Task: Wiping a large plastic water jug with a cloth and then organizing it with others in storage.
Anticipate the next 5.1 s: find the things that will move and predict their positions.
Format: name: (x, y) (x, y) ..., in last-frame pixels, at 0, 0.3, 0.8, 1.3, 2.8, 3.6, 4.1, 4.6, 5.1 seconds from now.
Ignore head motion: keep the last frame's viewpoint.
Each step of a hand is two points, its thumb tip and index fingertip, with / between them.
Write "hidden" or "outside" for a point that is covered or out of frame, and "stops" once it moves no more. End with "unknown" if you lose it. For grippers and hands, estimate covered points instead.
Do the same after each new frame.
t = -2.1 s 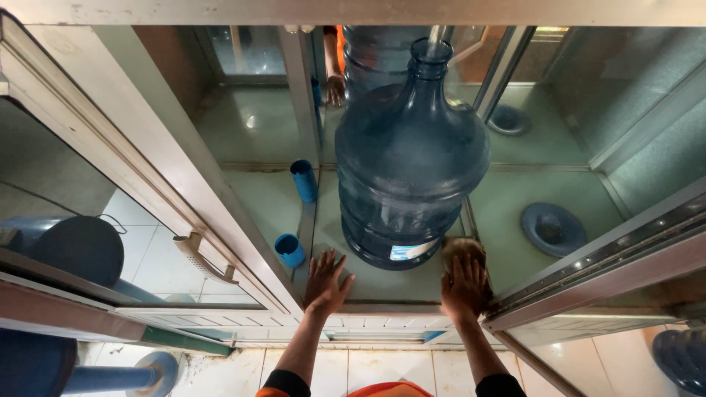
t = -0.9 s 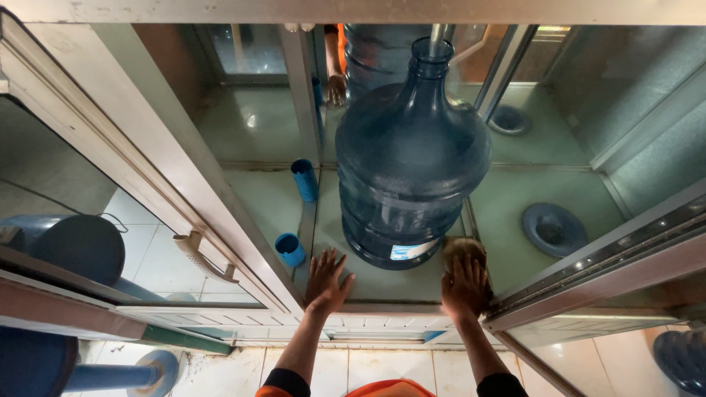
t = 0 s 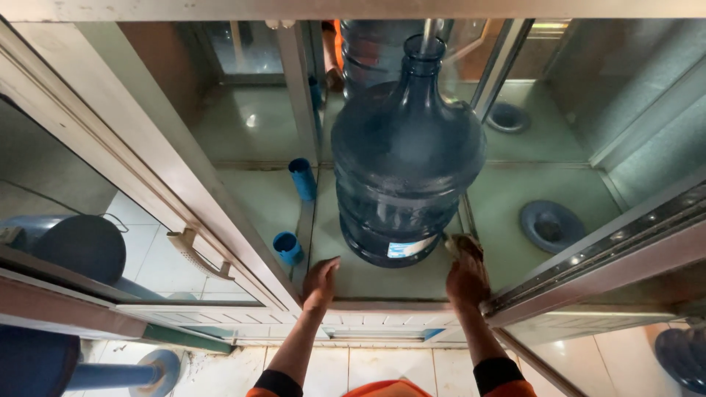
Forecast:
beige wiping cloth: (464, 251) (475, 222) (462, 92) (443, 130) (357, 78) (446, 144) (461, 245) (457, 271) (457, 271)
left hand: (326, 285)/(337, 260) (342, 202)/(339, 185) (377, 139)/(370, 110) (368, 145)/(369, 113) (340, 167)/(293, 131) (364, 151)/(345, 119) (364, 146)/(358, 121) stops
right hand: (456, 260)/(462, 255) (488, 223)/(482, 224) (448, 95)/(466, 79) (414, 162)/(419, 141) (327, 104)/(350, 82) (438, 180)/(443, 156) (450, 253)/(458, 237) (474, 175)/(492, 149) (447, 159)/(450, 131)

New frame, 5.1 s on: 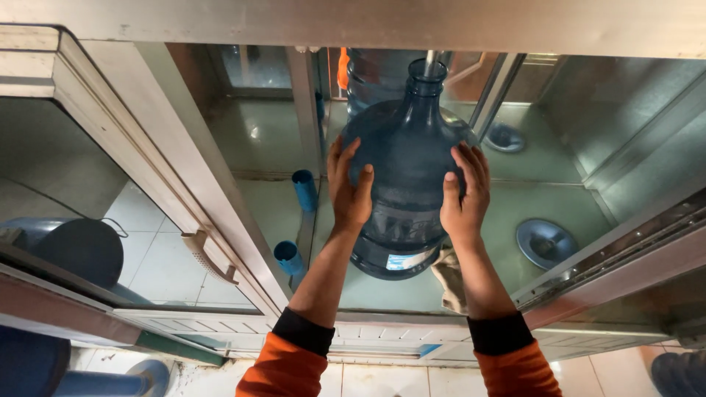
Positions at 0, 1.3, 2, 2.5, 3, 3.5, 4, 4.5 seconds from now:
left hand: (372, 162)/(362, 138) (373, 162)/(363, 138) (372, 161)/(365, 137) (370, 168)/(364, 143) (370, 182)/(360, 160) (367, 181)/(358, 158) (363, 186)/(354, 161) (336, 241)/(339, 231)
right hand: (447, 173)/(450, 147) (450, 173)/(451, 147) (461, 164)/(458, 141) (538, 122)/(563, 62) outside outside (451, 149)/(515, 93) (359, 232)/(348, 223)

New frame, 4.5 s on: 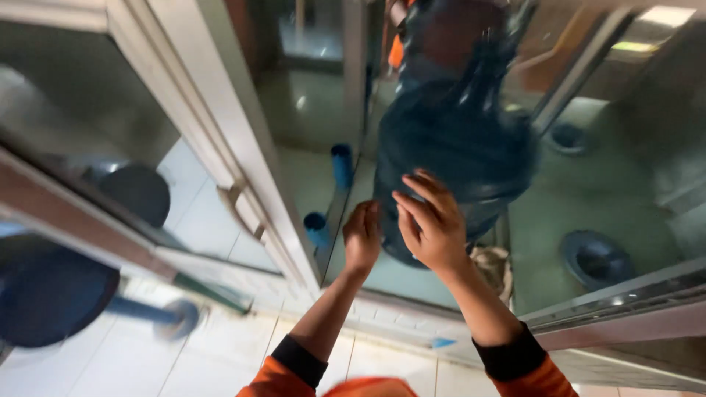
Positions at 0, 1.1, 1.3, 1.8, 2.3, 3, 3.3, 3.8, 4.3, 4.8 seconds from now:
large blue plastic water jug: (452, 160) (452, 160) (452, 160) (452, 160) (452, 160) (467, 159) (472, 155) (461, 182) (458, 191) (457, 204)
blue plastic jug cap: hidden hidden hidden (375, 248) (439, 271) (576, 124) (571, 117) (578, 189) (563, 231) (580, 227)
left hand: (374, 208)/(378, 200) (349, 241)/(330, 222) (351, 239)/(328, 222) (349, 233)/(342, 241) (439, 272)/(431, 264) (442, 129)/(395, 108) (453, 123)/(409, 105) (423, 123)/(404, 100) (410, 110)/(414, 100) (403, 137)/(400, 121)
right hand: (400, 201)/(391, 191) (333, 240)/(338, 241) (336, 233)/(340, 236) (384, 235)/(380, 238) (455, 272)/(449, 256) (596, 127)/(571, 115) (584, 123)/(560, 115) (599, 192)/(571, 172) (577, 234)/(562, 205) (602, 229)/(570, 201)

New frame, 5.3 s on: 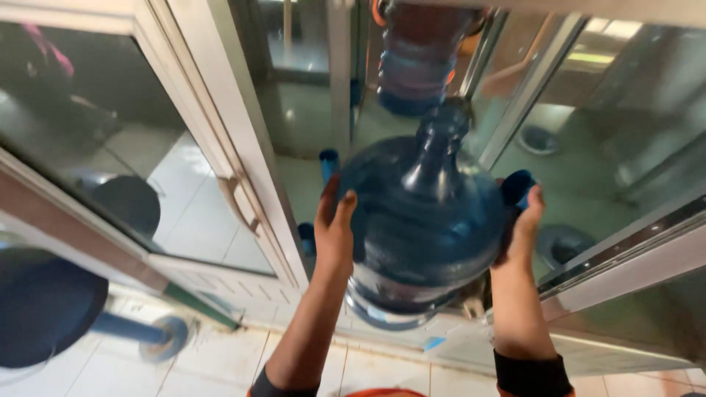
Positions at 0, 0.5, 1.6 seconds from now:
blue plastic jug cap: (517, 189) (505, 139) (430, 127)
left hand: (351, 190)/(334, 174) (348, 209)/(331, 187) (346, 211)/(331, 185)
right hand: (542, 184)/(501, 177) (496, 160)/(522, 121) (407, 147)/(417, 112)

